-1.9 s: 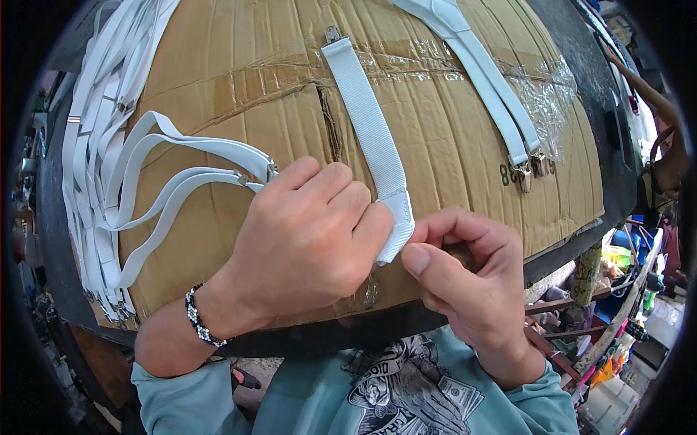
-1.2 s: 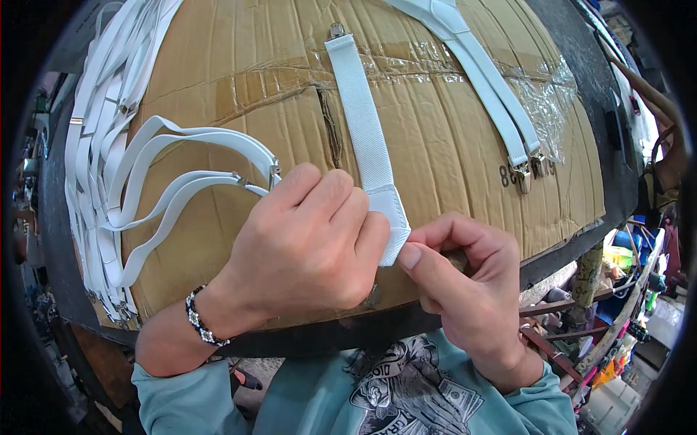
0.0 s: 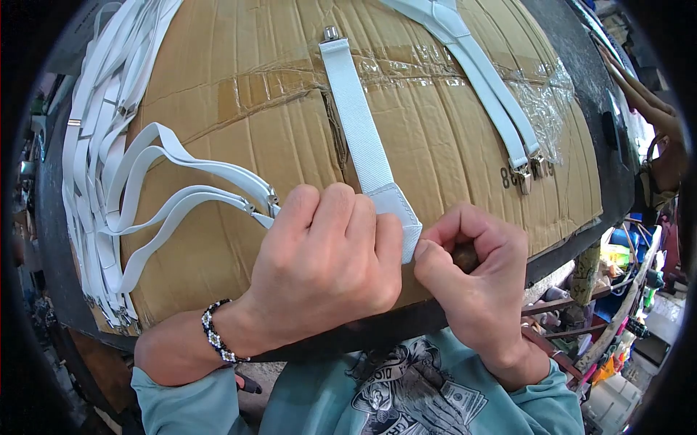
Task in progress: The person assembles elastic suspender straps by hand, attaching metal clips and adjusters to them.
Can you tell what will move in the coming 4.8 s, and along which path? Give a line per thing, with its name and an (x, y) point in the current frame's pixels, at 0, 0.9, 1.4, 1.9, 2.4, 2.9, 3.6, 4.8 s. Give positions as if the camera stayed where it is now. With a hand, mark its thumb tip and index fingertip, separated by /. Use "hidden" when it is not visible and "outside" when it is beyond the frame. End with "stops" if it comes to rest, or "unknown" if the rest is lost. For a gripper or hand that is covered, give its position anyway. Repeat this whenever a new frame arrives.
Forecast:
white elastic suspenders with metal clips: (396, 209) (394, 204) (391, 203) (385, 201) (392, 206) (392, 205) (391, 208) (375, 195)
small brown rubber-like block: (464, 257) (464, 244) (461, 242) (453, 240) (458, 234) (463, 228) (451, 246) (440, 248)
left hand: (344, 245)/(344, 245) (370, 227)/(350, 224) (357, 221)/(344, 223) (342, 224)/(332, 238) (364, 223)/(348, 222) (380, 213)/(347, 222) (370, 235)/(350, 227) (334, 227)/(330, 230)
right hand: (420, 249)/(427, 256) (408, 238)/(402, 230) (404, 234)/(398, 229) (405, 233)/(410, 243) (430, 220)/(432, 252) (429, 230)/(420, 218) (397, 241)/(393, 235) (393, 237)/(396, 245)

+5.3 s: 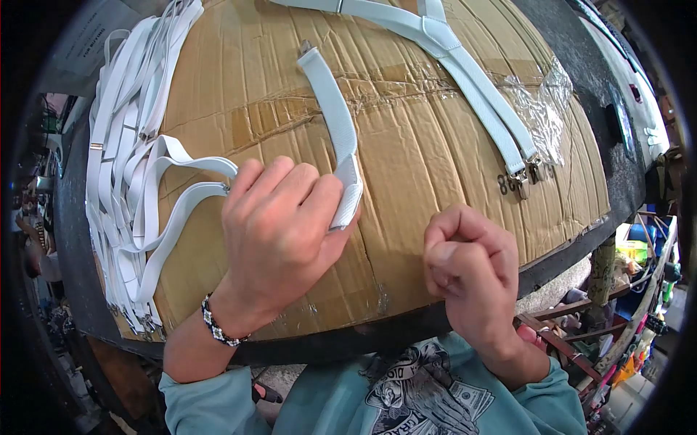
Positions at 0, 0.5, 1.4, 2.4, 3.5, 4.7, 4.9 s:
white elastic suspenders with metal clips: (350, 187) (366, 203) (384, 213) (381, 207) stops
small brown rubber-like block: (439, 252) (442, 249) (441, 242) hidden (446, 244) (458, 241) (450, 242)
left hand: (341, 194)/(319, 213) (370, 204)/(338, 218) (367, 232)/(345, 230) (369, 216)/(343, 228) (354, 227)/(341, 233) (375, 209)/(342, 222) (372, 213)/(342, 226)
right hand: (433, 243)/(432, 262) (398, 243)/(400, 244) (390, 240)/(389, 231) (427, 218)/(428, 241) (395, 237)/(396, 237) (408, 233)/(408, 238) (399, 236)/(395, 232)

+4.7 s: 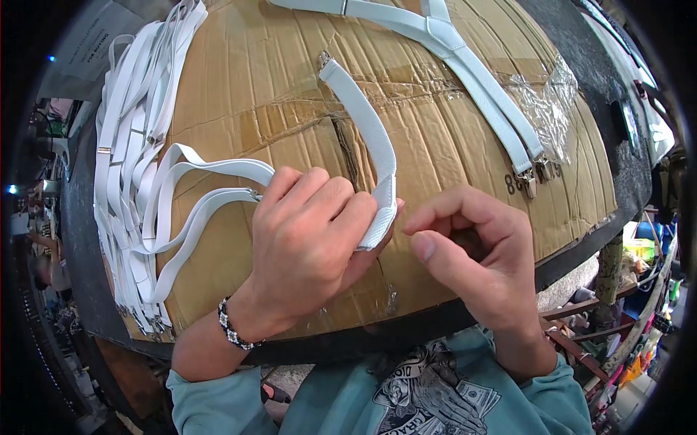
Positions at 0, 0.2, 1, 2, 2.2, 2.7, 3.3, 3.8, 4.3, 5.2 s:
white elastic suspenders with metal clips: (383, 210) (386, 210) (374, 208) (376, 216) (398, 232) (403, 206) (410, 206) (378, 213) (384, 234) (380, 241)
small brown rubber-like block: (466, 241) (458, 242) (489, 218) hidden hidden (460, 237) hidden hidden hidden (485, 214)
left hand: (384, 210)/(351, 223) (381, 214)/(351, 227) (387, 220)/(360, 230) (381, 225)/(354, 232) (395, 281)/(375, 253) (391, 223)/(389, 205) (400, 241)/(398, 186) (373, 254)/(415, 209) (390, 249)/(416, 208) (368, 259)/(380, 235)
right hand: (417, 234)/(416, 239) (407, 236)/(403, 232) (447, 212)/(447, 174) (432, 212)/(417, 190) (416, 214)/(394, 192) (398, 253)/(431, 188) (418, 238)/(427, 190) (414, 261)/(424, 239) (425, 252)/(417, 231) (464, 234)/(447, 204)

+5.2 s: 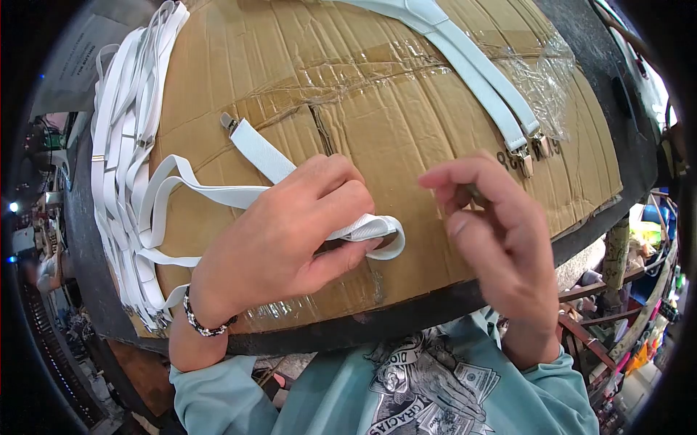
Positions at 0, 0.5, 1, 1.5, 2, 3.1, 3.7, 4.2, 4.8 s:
white elastic suspenders with metal clips: (362, 227) (367, 230) (375, 232) (381, 231) (381, 229) (363, 221) (360, 224) (360, 225) (368, 220)
small brown rubber-like block: (473, 196) (464, 198) (409, 226) (412, 228) (412, 220) (372, 234) (373, 238) (381, 233) (390, 227)
left hand: (351, 246)/(360, 221) (350, 248)/(374, 220) (357, 247)/(377, 219) (352, 255)/(376, 220) (358, 250)/(376, 222) (359, 236)/(362, 215) (362, 238)/(360, 219) stops
right hand: (451, 217)/(430, 186) (445, 230)/(438, 187) (411, 240)/(414, 217) (419, 236)/(418, 228) (415, 231)/(420, 220) (399, 232)/(381, 222) (392, 231)/(370, 221) (389, 232)/(367, 226) (401, 222)/(382, 210)

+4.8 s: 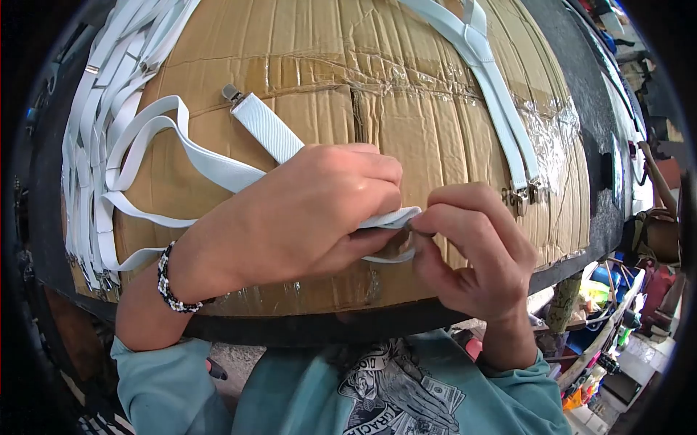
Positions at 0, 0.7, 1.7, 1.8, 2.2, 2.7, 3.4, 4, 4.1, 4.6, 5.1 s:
white elastic suspenders with metal clips: (390, 219) (388, 216) (386, 217) (378, 217) (386, 217) (378, 227) (379, 205) (404, 212) (429, 247) (422, 235) (456, 217)
small brown rubber-like block: (418, 231) (427, 227) (418, 232) (401, 231) (422, 228) (485, 201) (520, 198) hidden hidden hidden hidden
left hand: (379, 234)/(381, 214) (377, 233)/(378, 211) (380, 234)/(379, 212) (381, 232)/(379, 211) (379, 235)/(379, 212) (373, 239)/(390, 222) (384, 245)/(427, 203) (410, 254)/(432, 213) (413, 263)/(418, 235) (399, 251)/(410, 222) (417, 279)/(495, 257)
right hand: (423, 228)/(423, 212) (423, 232)/(427, 213) (424, 230)/(425, 219) (413, 226)/(412, 217) (424, 231)/(427, 214) (487, 206)/(500, 193) (518, 207)/(524, 184) (510, 213)/(509, 193) (501, 223)/(503, 196) (444, 244)/(462, 208) (489, 224)/(504, 205)

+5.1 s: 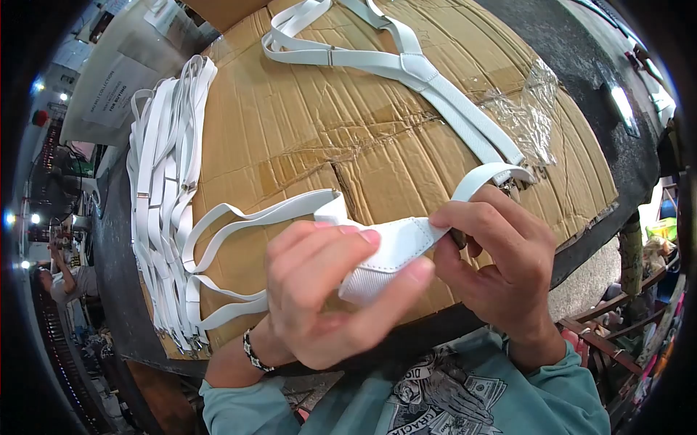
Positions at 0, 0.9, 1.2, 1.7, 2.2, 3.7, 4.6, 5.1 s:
white elastic suspenders with metal clips: (397, 243) (407, 259) (405, 246) (407, 233) (399, 247) (397, 247) (394, 249) (401, 241)
small brown rubber-like block: hidden hidden hidden hidden (425, 242) (402, 246) (397, 247) (420, 221)
left hand: (389, 294)/(405, 267) (369, 290)/(384, 266) (371, 274)/(394, 231) (369, 256)/(397, 221) (382, 265)/(397, 234) (380, 268)/(392, 234) stops
right hand: (451, 233)/(441, 218) (442, 217)/(431, 192) (446, 220)/(441, 199) (447, 240)/(451, 218) (429, 249)/(423, 230) (406, 246)/(398, 233) (403, 249)/(399, 236) (418, 237)/(415, 224)

